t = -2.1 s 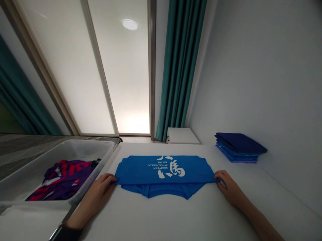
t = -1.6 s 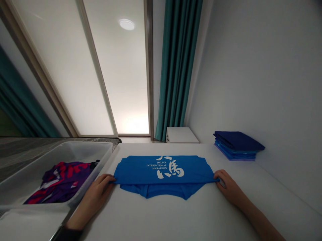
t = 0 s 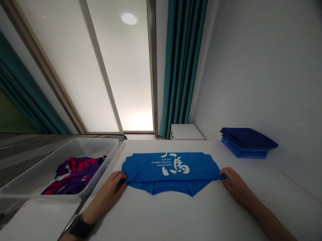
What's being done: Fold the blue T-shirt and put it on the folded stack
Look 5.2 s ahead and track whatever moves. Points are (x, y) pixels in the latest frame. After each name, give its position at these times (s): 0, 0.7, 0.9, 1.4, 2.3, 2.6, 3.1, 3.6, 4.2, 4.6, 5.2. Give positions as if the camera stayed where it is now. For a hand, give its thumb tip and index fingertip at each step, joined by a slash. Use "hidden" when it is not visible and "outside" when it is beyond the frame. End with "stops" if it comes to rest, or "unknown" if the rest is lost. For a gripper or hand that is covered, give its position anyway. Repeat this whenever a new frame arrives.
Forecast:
left hand: (127, 183)/(127, 180) (125, 181)/(126, 179) (124, 180)/(125, 178) (124, 181)/(124, 178) (125, 181)/(125, 179) (124, 181)/(125, 180) (122, 180)/(125, 181) (122, 181)/(125, 183) (120, 173)/(125, 171) (129, 165)/(130, 167) (130, 164)/(135, 161)
right hand: (224, 179)/(220, 177) (225, 181)/(222, 180) (225, 179)/(222, 178) (225, 179)/(217, 173) (226, 174)/(219, 174) (206, 166)/(200, 167) (144, 171)/(140, 168) (135, 178)/(134, 168) (139, 192)/(135, 179) (140, 191)/(135, 179) (132, 201)/(133, 200)

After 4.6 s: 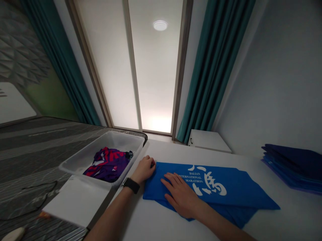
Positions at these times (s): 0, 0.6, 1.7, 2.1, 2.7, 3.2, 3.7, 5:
blue T-shirt with white print: (205, 188) (205, 188) (204, 187) (203, 188) (203, 186) (197, 185) (188, 183) (184, 181)
left hand: (154, 165)/(155, 166) (154, 164)/(158, 161) (152, 162)/(155, 162) (165, 174)/(165, 163) (165, 171)/(166, 159) (191, 196)/(194, 178) (184, 190)/(189, 175) (250, 219)/(256, 200)
right hand: (166, 194)/(161, 181) (157, 203)/(158, 202) (167, 184)/(163, 171) (171, 181)/(168, 168) (202, 178)/(199, 167) (206, 179)/(203, 167) (237, 174)/(228, 168) (242, 172)/(236, 169)

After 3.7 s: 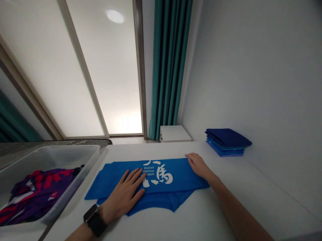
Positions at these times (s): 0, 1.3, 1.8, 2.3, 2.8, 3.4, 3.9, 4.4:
left hand: (144, 191)/(148, 174) (195, 193)/(198, 177) (196, 193)/(197, 176) (196, 192)/(195, 176) (182, 179)/(181, 168) (133, 177)/(133, 164) (140, 187)/(144, 171) (127, 220)/(131, 212)
right hand: (189, 159)/(184, 156) (193, 156)/(190, 155) (191, 157)/(191, 158) (192, 155)/(190, 153) (184, 163)/(181, 154) (176, 170)/(175, 159) (169, 177)/(166, 164) (175, 213)/(173, 208)

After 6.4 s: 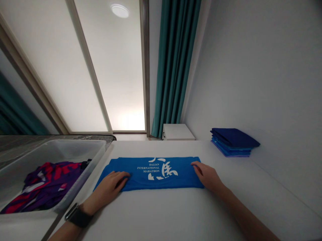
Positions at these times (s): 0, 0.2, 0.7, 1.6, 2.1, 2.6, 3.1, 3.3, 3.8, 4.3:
blue T-shirt with white print: (154, 173) (156, 174) (158, 173) (157, 173) (157, 172) (158, 177) (162, 197) (162, 203) (160, 181) (160, 179)
left hand: (127, 179)/(130, 178) (123, 179)/(126, 177) (122, 186)/(118, 187) (116, 190)/(130, 184) (118, 187)/(129, 183) (115, 191)/(124, 190) (109, 194)/(109, 197) (115, 183)/(114, 187) (126, 165)/(124, 167) (128, 159)/(125, 161)
right hand: (194, 167)/(190, 166) (183, 173)/(184, 176) (176, 175)/(176, 176) (179, 184)/(175, 184) (187, 179)/(179, 180) (189, 186)/(185, 188) (202, 185)/(202, 188) (194, 176)/(193, 179) (185, 163)/(186, 164) (186, 158)/(186, 159)

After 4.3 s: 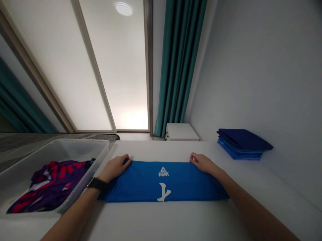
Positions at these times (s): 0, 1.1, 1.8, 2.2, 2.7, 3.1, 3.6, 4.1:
blue T-shirt with white print: (164, 181) (167, 182) (167, 183) (168, 184) (167, 181) (176, 181) (181, 182) (181, 183)
left hand: (131, 159)/(129, 162) (120, 160)/(122, 159) (122, 161)/(126, 162) (123, 160)/(125, 161) (125, 161)/(126, 163) (127, 163)/(130, 162) (130, 164)/(132, 163) (134, 173)/(129, 176)
right hand: (191, 160)/(191, 161) (145, 186)/(141, 179) (111, 215)/(107, 195) (117, 207)/(111, 191) (163, 177)/(166, 163) (172, 177)/(173, 163) (160, 183)/(157, 171) (132, 198)/(129, 193)

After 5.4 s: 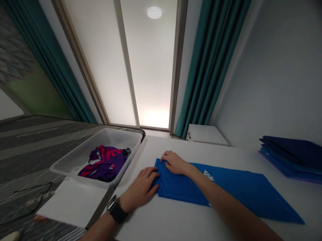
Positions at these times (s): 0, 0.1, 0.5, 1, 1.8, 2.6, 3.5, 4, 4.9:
blue T-shirt with white print: (219, 187) (220, 188) (219, 187) (218, 187) (213, 184) (210, 184) (191, 179) (182, 177) (181, 177)
left hand: (156, 186)/(160, 180) (156, 188)/(160, 184) (153, 193)/(157, 195) (153, 186)/(155, 192) (167, 162)/(167, 161) (182, 185)/(182, 168) (206, 169)/(213, 170) (243, 180)/(247, 182) (232, 165)/(227, 164)
right hand: (167, 162)/(162, 163) (167, 163)/(163, 163) (166, 160)/(165, 162) (169, 158)/(165, 154) (200, 166)/(195, 163) (200, 168)/(195, 161) (251, 177)/(240, 174) (273, 210)/(265, 210) (263, 206)/(265, 212)

